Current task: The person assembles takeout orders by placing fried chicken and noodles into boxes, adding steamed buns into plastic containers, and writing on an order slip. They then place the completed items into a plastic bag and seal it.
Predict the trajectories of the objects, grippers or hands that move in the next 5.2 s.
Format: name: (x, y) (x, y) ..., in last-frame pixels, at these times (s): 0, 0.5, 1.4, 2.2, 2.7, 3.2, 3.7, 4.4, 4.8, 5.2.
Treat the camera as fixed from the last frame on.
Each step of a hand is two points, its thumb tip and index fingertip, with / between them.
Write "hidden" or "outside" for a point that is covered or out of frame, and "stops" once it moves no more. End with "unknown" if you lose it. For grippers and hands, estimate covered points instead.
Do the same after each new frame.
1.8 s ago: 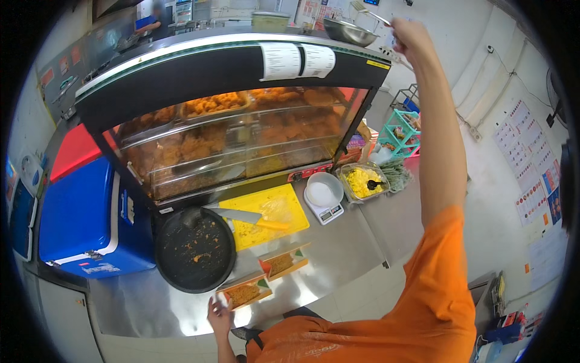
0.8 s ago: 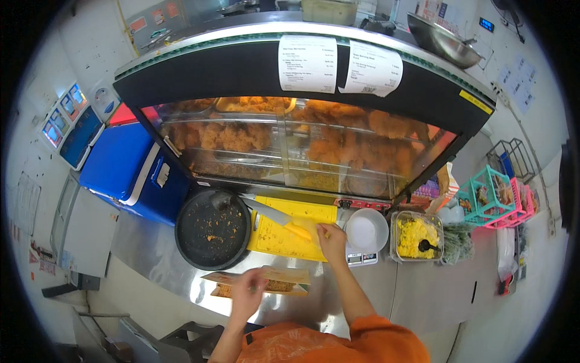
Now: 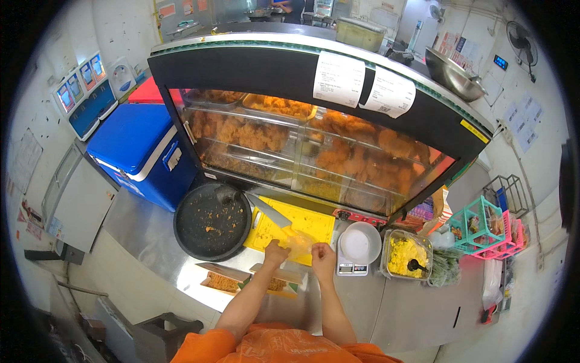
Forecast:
sliding glass warmer door: (243, 141) (243, 141) (243, 141) (243, 141) (243, 141) (243, 141) (272, 149) (357, 170) stops
left hand: (293, 249)/(281, 243) (297, 240)/(295, 232) (285, 250)/(286, 230) (301, 302)/(305, 298) (305, 307)/(308, 303) (212, 186)/(203, 173) (223, 153)/(216, 134) (151, 243)/(153, 234) (154, 246)/(156, 238) (163, 249)/(164, 240)
right hand: (313, 246)/(314, 246) (307, 250)/(302, 252) (323, 265)/(325, 265) (329, 267)/(306, 251) (357, 266)/(370, 273) (365, 267)/(373, 273) (291, 236)/(298, 233) (283, 89)/(293, 86) (259, 125)/(274, 123) (155, 270)/(158, 248)

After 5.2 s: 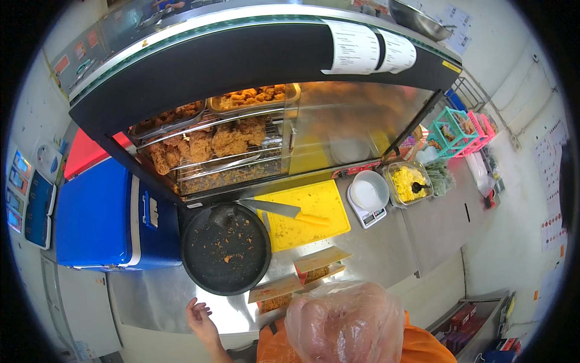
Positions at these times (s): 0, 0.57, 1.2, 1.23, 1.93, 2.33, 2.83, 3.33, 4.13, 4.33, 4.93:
left hand: (201, 309)/(196, 300) (209, 328)/(200, 321) outside outside (247, 356)/(246, 354) (248, 354)/(248, 352) (263, 355)/(262, 353) (268, 353)/(269, 350) (276, 353)/(278, 349) (277, 353)/(277, 349) (285, 323)/(278, 316)
right hand: (359, 361)/(348, 345) (236, 151)/(242, 135) (246, 79)/(255, 63) (248, 78)/(256, 62) (236, 100)/(256, 97) (369, 170)/(369, 173) (294, 184)/(296, 172) (230, 125)/(240, 114) (220, 140)/(233, 128) (237, 139)/(250, 127) (381, 199)/(384, 194)

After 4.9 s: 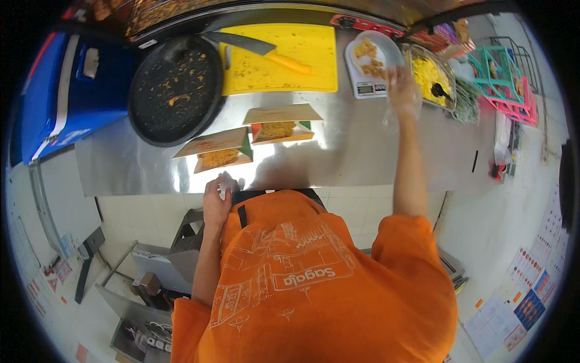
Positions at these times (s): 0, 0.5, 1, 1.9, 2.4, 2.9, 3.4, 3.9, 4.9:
translucent plastic bowl: (375, 57) (375, 57) (375, 57) (375, 57) (375, 57) (375, 57) (377, 64) (308, 177) (246, 160)
small fried chicken pieces: (370, 59) (370, 59) (370, 59) (370, 59) (370, 59) (370, 59) (370, 59) (290, 184) (227, 150)
left hand: (227, 189)/(222, 179) (264, 182)/(268, 173) (223, 232)/(224, 232) (224, 225)/(231, 221) (223, 225)/(225, 222) (216, 221)/(220, 220) (184, 181)/(180, 175) (207, 170)/(198, 150) (215, 173)/(202, 153)
right hand: (390, 73)/(396, 71) (338, 154)/(336, 150) (385, 72)/(390, 80) (419, 30)/(414, 35) (366, 13)/(363, 9) outside (388, 85)/(384, 89) (309, 209)/(317, 192) (239, 183)/(271, 171)

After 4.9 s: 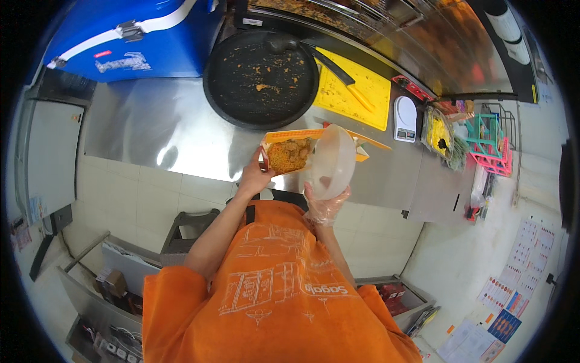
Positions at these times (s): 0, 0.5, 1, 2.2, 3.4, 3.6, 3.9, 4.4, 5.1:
orange takeout box with noodles: (288, 152) (289, 154) (289, 154) (289, 154) (289, 154) (287, 154) (302, 153) (380, 169) (448, 191)
orange takeout box with noodles: (360, 145) (360, 145) (360, 145) (360, 145) (360, 145) (342, 144) (346, 139) (396, 170) (456, 196)
translucent plastic bowl: (331, 163) (413, 121) (416, 112) stops
white paper order slip: hidden hidden hidden hidden (233, 177) (254, 161) (306, 167) (374, 176) (430, 186)
left hand: (272, 171)/(257, 149) (236, 167)/(227, 154) (383, 61)/(391, 42) (430, 33)/(437, 22) (240, 178)/(233, 175) (254, 166)/(245, 157) (267, 154)/(259, 143) (348, 160)/(342, 153) (419, 185)/(427, 170)
right hand: (309, 183)/(340, 179) (406, 137)/(409, 136) (408, 136)/(409, 136) (398, 152)/(397, 150) (369, 160)/(370, 157) (349, 158)/(351, 159) (366, 164)/(367, 160) (402, 176)/(399, 176) (427, 197)/(430, 193)

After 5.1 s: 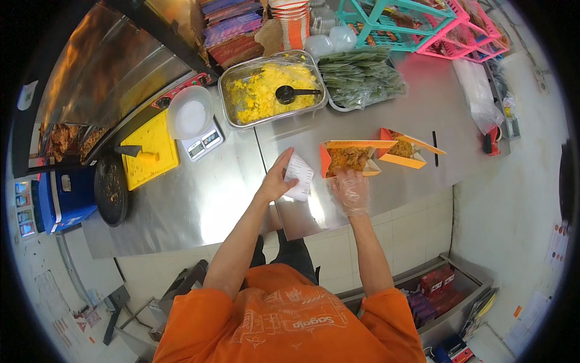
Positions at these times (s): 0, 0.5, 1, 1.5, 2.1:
orange takeout box with noodles: (350, 159) (345, 144) (330, 149) (327, 151) (242, 213)
white paper order slip: (298, 176) (305, 170) (310, 170) (315, 179) (315, 179)
left hand: (295, 179)/(294, 149) (308, 188)/(312, 169) (319, 177)/(298, 152) (304, 173)/(296, 151) (198, 267)/(200, 262)
right hand: (337, 183)/(341, 173) (342, 172)/(342, 163) (324, 171)/(325, 163) (334, 166)/(337, 161) (186, 204)/(193, 190)

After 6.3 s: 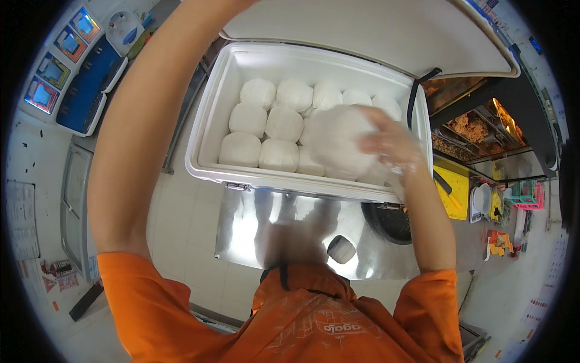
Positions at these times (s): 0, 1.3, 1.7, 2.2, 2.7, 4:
blue cooler lid: (372, 32) (354, 122) stops
white wrapped bun: (343, 141) (314, 198) (399, 300) (437, 249) (446, 247) (430, 266)
white wrapped bun: hidden (275, 256) (333, 236) (422, 239) (431, 230) (420, 242)
white wrapped bun: hidden hidden (358, 258) (441, 256) (460, 248) (460, 248)
left hand: outside (285, 261)/(287, 248) (350, 245)/(336, 233) (434, 248)/(433, 233) (445, 238)/(443, 223) (431, 309)/(427, 305)
right hand: (356, 138)/(354, 113) (401, 257)/(388, 218) (427, 311)/(422, 300) (462, 255)/(459, 249) (472, 251)/(468, 247) (502, 183)/(503, 173)

